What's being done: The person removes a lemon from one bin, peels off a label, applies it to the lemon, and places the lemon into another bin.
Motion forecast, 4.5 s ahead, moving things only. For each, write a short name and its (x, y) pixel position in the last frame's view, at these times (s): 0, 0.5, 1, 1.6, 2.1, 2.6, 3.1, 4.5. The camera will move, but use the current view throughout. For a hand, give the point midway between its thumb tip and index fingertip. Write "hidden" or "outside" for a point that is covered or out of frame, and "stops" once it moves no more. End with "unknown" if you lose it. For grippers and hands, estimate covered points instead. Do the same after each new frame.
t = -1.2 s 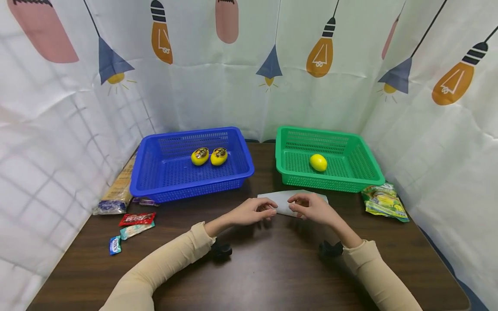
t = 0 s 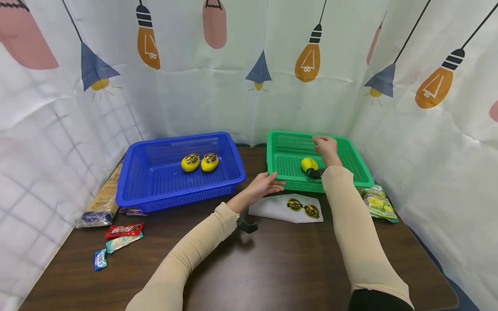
yellow lemon: (309, 165) (307, 163) (303, 157) (289, 145) (275, 215) (276, 229) stops
left hand: (272, 176) (273, 176) (272, 175) (267, 179) (263, 195) (265, 204) (278, 197) (272, 192)
right hand: (309, 137) (300, 162) (294, 157) (278, 148) (264, 219) (265, 234) (280, 207) (284, 203)

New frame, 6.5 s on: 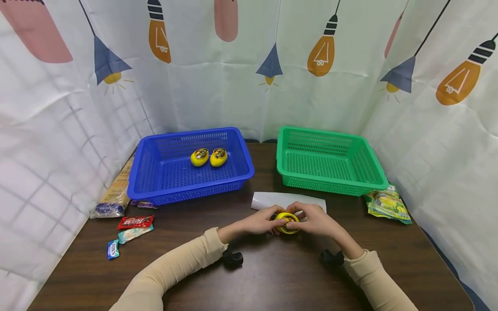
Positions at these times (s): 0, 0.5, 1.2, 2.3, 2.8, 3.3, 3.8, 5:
yellow lemon: (288, 223) (287, 223) (285, 221) (285, 223) (286, 223) (285, 224) (285, 226) (243, 151)
black and yellow label sticker: (289, 224) (287, 224) (285, 219) (286, 224) (287, 223) (286, 224) (285, 225) (239, 147)
left hand: (281, 220) (279, 222) (284, 228) (279, 230) (280, 229) (283, 228) (282, 230) (238, 152)
right hand: (279, 223) (281, 222) (277, 220) (279, 218) (278, 216) (290, 203) (283, 205) (248, 167)

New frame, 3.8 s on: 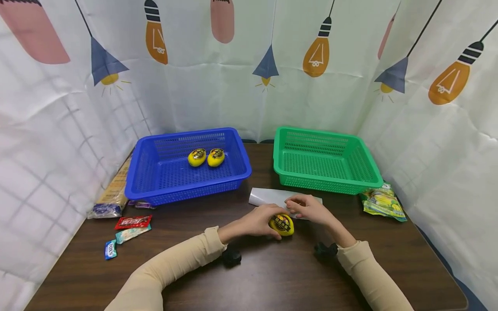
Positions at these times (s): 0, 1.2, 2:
yellow lemon: (282, 225) (240, 150) (225, 161)
black and yellow label sticker: (282, 223) (236, 147) (224, 157)
left hand: (279, 228) (235, 152) (220, 163)
right hand: (280, 204) (245, 167) (240, 166)

